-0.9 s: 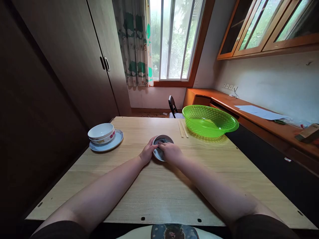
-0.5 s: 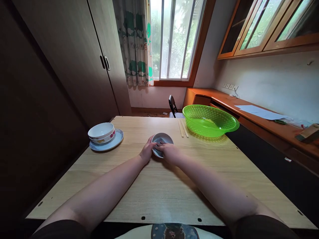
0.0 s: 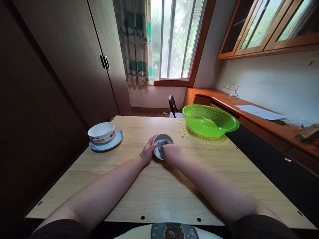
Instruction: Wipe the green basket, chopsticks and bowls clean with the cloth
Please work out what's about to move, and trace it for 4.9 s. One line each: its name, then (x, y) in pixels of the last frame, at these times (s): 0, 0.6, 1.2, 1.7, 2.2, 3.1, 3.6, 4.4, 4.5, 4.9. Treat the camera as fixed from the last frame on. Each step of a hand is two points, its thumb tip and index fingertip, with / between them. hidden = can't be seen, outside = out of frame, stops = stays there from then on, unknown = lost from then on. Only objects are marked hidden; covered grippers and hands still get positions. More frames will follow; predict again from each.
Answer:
blue-grey cloth: (161, 145) (156, 152) (158, 146) (159, 145) (159, 154) (161, 144) (159, 143) (172, 144) stops
left hand: (158, 144)/(159, 135) (155, 143)/(157, 135) (155, 142)/(157, 136) (156, 142)/(159, 136) (154, 142)/(156, 135) (156, 143)/(158, 136) (154, 141)/(156, 135) (149, 137)/(156, 136) stops
right hand: (165, 152)/(164, 152) (160, 156)/(154, 155) (161, 155)/(152, 149) (162, 149)/(160, 146) (162, 156)/(160, 157) (163, 149)/(159, 142) (160, 149)/(158, 145) (173, 133)/(165, 134) (173, 133)/(165, 134) (171, 133)/(159, 136)

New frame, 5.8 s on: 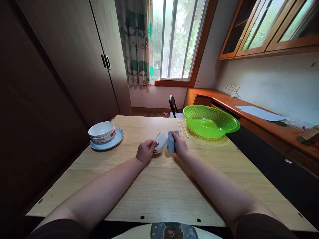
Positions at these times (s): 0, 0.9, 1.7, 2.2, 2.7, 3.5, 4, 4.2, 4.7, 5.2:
white patterned ceramic bowl: (159, 143) (160, 148) (163, 148) (161, 149) stops
blue-grey cloth: (172, 142) (165, 147) (169, 145) (167, 148) (163, 144) (158, 142) (167, 145) (159, 144) (167, 146) (171, 152)
right hand: (173, 132)/(172, 135) (163, 139)/(167, 143) (169, 134)/(170, 136) (166, 139)/(163, 136) (162, 144)/(157, 135) (160, 143)/(154, 136) (167, 137)/(161, 132) (161, 143)/(155, 136) (166, 136)/(161, 132) (168, 138)/(167, 143)

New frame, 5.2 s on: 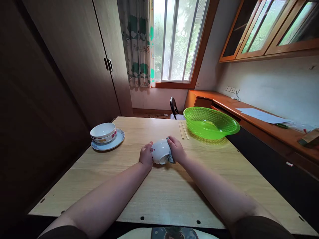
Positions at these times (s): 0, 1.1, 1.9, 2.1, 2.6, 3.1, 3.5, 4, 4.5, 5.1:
blue-grey cloth: (171, 153) (166, 152) (166, 147) (168, 146) (158, 143) (167, 146) (170, 149) (163, 145) (169, 147) (162, 142)
right hand: (168, 139)/(168, 144) (164, 140)/(162, 139) (166, 139)/(162, 133) (169, 137)/(164, 133) (160, 146)/(155, 137) (168, 137)/(163, 133) (169, 137)/(165, 135) (164, 140)/(160, 134) (170, 140)/(166, 131) (165, 143)/(159, 133)

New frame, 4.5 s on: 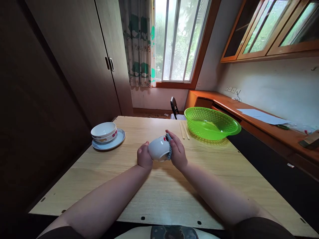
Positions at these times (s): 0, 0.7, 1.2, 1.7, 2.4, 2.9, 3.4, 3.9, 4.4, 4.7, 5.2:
white patterned ceramic bowl: (159, 148) (159, 150) (159, 148) (159, 147) (163, 151) (161, 154) (160, 153) (159, 151) stops
blue-grey cloth: (169, 147) (163, 142) (169, 146) (171, 149) (174, 154) (165, 153) (163, 153) (164, 141) stops
left hand: (148, 141)/(147, 149) (151, 142)/(152, 150) (147, 141)/(148, 148) (146, 141)/(149, 143) (154, 140)/(155, 147) (157, 142)/(156, 152) (154, 142)/(153, 151) (152, 140)/(152, 149) (153, 142)/(154, 149) (148, 142)/(147, 149) (150, 140)/(150, 149)
right hand: (171, 140)/(167, 131) (166, 143)/(160, 133) (171, 138)/(168, 131) (175, 139)/(168, 135) (168, 136)/(171, 143) (160, 144)/(162, 147) (162, 142)/(156, 138) (163, 142)/(161, 134) (159, 149)/(153, 139) (169, 139)/(165, 131) (167, 143)/(164, 132)

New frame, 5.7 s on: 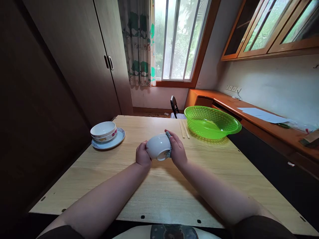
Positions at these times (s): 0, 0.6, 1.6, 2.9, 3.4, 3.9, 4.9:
blue-grey cloth: (168, 143) (175, 151) (160, 146) (164, 145) (171, 142) (169, 142) (175, 144)
left hand: (147, 141)/(148, 146) (149, 139)/(150, 145) (151, 140)/(149, 149) (149, 140)/(148, 147) (146, 140)/(147, 144) (147, 140)/(147, 145) (155, 139)/(158, 140)
right hand: (171, 135)/(166, 130) (173, 133)/(174, 141) (163, 145)/(157, 136) (160, 146)/(161, 133) (172, 137)/(167, 131) (168, 141)/(164, 133) (172, 131)/(170, 136)

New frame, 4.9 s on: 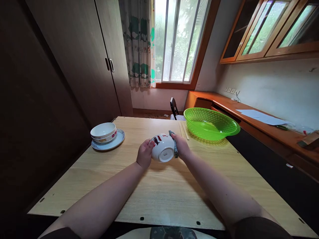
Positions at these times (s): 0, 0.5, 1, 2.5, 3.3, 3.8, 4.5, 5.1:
white patterned ceramic bowl: (163, 148) (162, 152) (160, 148) (160, 154) (157, 147) (158, 147) (156, 146) (154, 145)
blue-grey cloth: (174, 145) (166, 140) (170, 141) (159, 141) (166, 141) (164, 141) (164, 141) (158, 143)
left hand: (154, 140)/(158, 141) (158, 146)/(159, 150) (150, 139)/(154, 139) (156, 143)/(157, 145) (147, 138)/(152, 135) (149, 139)/(153, 138) (148, 138)/(152, 136) (146, 136)/(150, 134)
right hand: (171, 133)/(169, 138) (165, 138)/(159, 133) (169, 134)/(162, 131) (160, 144)/(154, 136) (166, 139)/(166, 138) (162, 144)/(160, 142) (163, 143)/(163, 144) (158, 151)/(159, 151)

